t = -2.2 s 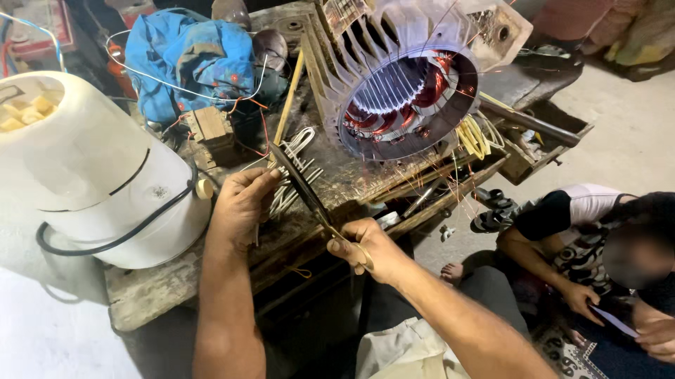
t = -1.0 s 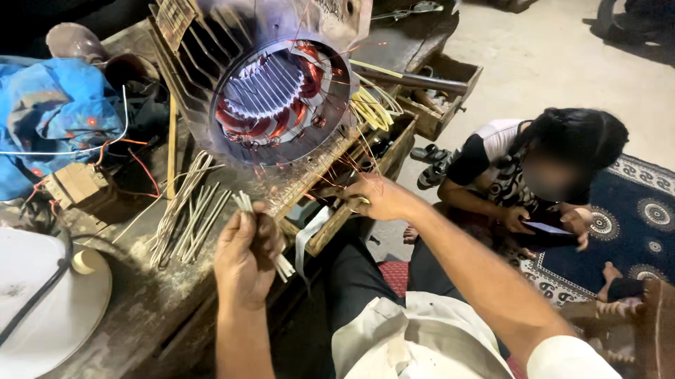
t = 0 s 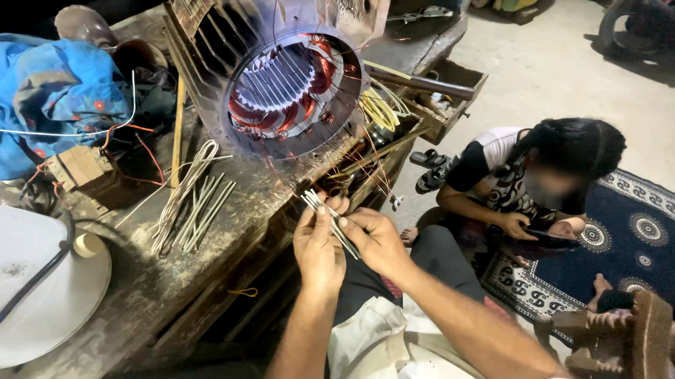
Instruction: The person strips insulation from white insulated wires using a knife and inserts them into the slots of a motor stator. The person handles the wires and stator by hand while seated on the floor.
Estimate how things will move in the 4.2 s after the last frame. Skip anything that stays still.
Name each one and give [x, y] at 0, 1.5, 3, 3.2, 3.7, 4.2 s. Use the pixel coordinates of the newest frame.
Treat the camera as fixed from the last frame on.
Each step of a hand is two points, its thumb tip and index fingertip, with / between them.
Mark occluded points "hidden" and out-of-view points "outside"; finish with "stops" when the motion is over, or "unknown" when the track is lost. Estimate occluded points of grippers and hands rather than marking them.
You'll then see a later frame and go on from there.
bundle of short white sleeves: [330, 223] [371, 170] [351, 110] [345, 121] [374, 178] [378, 174]
single white insulation sleeve: hidden [495, 207] [475, 204] [476, 202] [473, 201] [469, 197]
left hand: [322, 210]/[324, 197] [367, 141]/[361, 133] [330, 63]/[341, 73] [342, 87]/[348, 88] [379, 142]/[397, 152] [392, 138]/[400, 140]
right hand: [342, 223]/[338, 227] [468, 201]/[472, 190] [450, 199]/[451, 192] [450, 197]/[454, 188] [448, 193]/[451, 186] [446, 189]/[450, 184]

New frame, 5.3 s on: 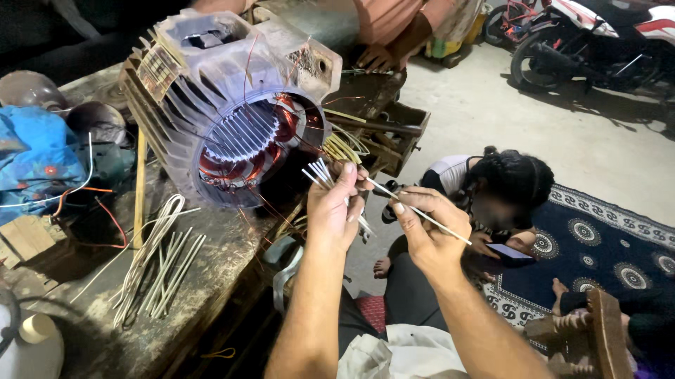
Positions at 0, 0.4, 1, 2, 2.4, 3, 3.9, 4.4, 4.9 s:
single white insulation sleeve: [418, 211] [419, 209] [418, 207] [410, 211] [408, 208] [399, 215] [408, 216] [410, 220] [412, 224]
right hand: [399, 204]/[402, 198] [400, 203]/[402, 199] [396, 203]/[399, 194] [389, 199]/[399, 199] [386, 196]/[392, 193] [374, 196]/[379, 189] [379, 193]/[389, 192] [383, 198]/[389, 196] [387, 202]/[391, 198]

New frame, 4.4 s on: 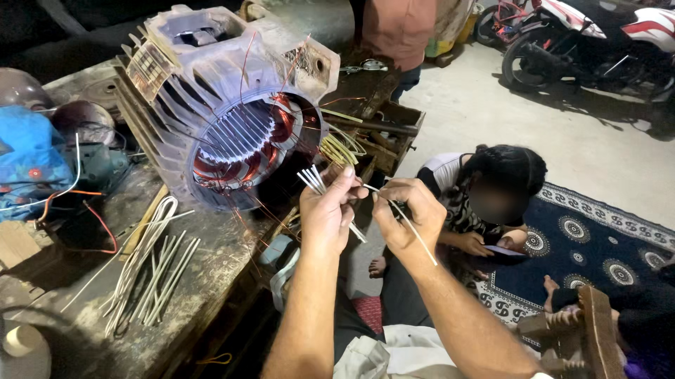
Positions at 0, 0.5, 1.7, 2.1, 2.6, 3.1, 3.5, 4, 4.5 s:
single white insulation sleeve: [406, 220] [408, 225] [408, 218] [406, 219] [406, 218] [415, 215] [416, 214] [423, 204] [425, 204]
right hand: [379, 198]/[385, 196] [383, 202]/[387, 199] [374, 193]/[378, 185] [374, 192]/[377, 184] [371, 192]/[373, 183] [375, 190]/[380, 183] [373, 190]/[378, 184] [378, 185]/[378, 186] [379, 188]/[381, 181]

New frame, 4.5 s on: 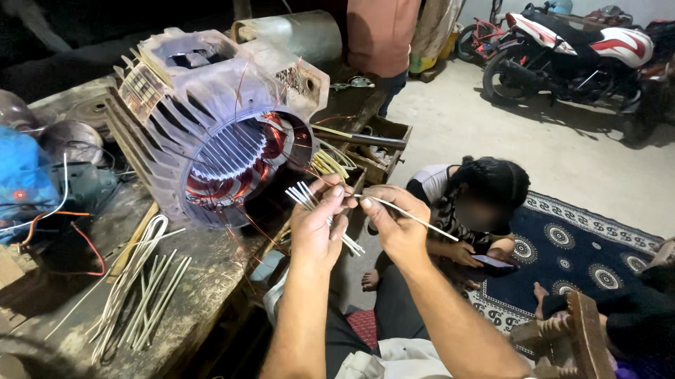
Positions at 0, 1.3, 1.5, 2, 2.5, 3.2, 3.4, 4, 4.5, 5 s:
bundle of short white sleeves: [325, 218] [323, 219] [321, 219] [319, 219] [319, 218] [319, 219] [314, 218] [296, 214] stops
single white insulation sleeve: [409, 215] [409, 208] [406, 211] [405, 211] [403, 211] [394, 216] [388, 217] [339, 216] [315, 195] [285, 179]
left hand: [337, 190]/[337, 178] [335, 188]/[338, 183] [333, 188]/[337, 184] [333, 188]/[335, 182] [333, 189]/[331, 182] [334, 192]/[330, 182] [309, 181]/[324, 178] [294, 181]/[285, 167] [284, 177]/[278, 160] [288, 179]/[277, 158]
right hand: [364, 201]/[366, 194] [366, 198]/[365, 192] [364, 200]/[363, 192] [361, 203]/[362, 195] [360, 204]/[361, 197] [353, 207]/[354, 197] [347, 206]/[348, 197] [321, 204]/[320, 192] [303, 187]/[295, 176] [309, 195]/[305, 184]

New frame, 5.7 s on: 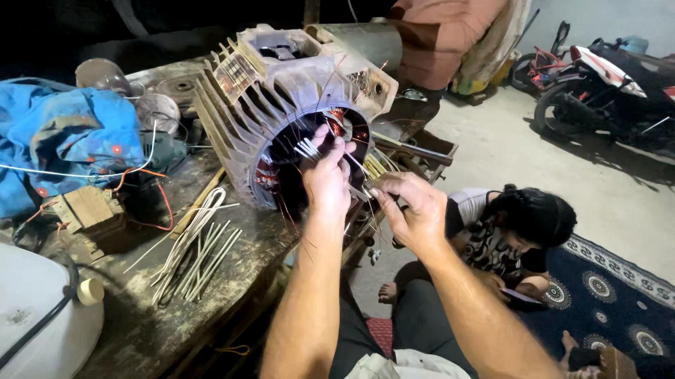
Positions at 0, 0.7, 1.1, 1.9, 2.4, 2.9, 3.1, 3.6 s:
bundle of short white sleeves: [333, 171] [340, 199] [343, 225] [327, 202] [332, 201] [330, 220] [327, 225] [340, 209]
single white insulation sleeve: [348, 154] [339, 141] stops
single white insulation sleeve: hidden hidden hidden [395, 188] [368, 181] [355, 174] [361, 175] [398, 219]
left hand: [340, 142]/[329, 126] [324, 158]/[343, 149] [329, 181]/[356, 174] [326, 165]/[333, 160] [336, 165]/[342, 167] [332, 188]/[340, 195] [325, 193]/[339, 195] [351, 177]/[361, 176]
right hand: [374, 192]/[379, 185] [380, 191]/[383, 189] [345, 219]/[347, 207] [399, 194]/[396, 200] [359, 182]/[363, 193] [340, 184]/[342, 188] [347, 177]/[353, 185] [385, 218]/[391, 229]

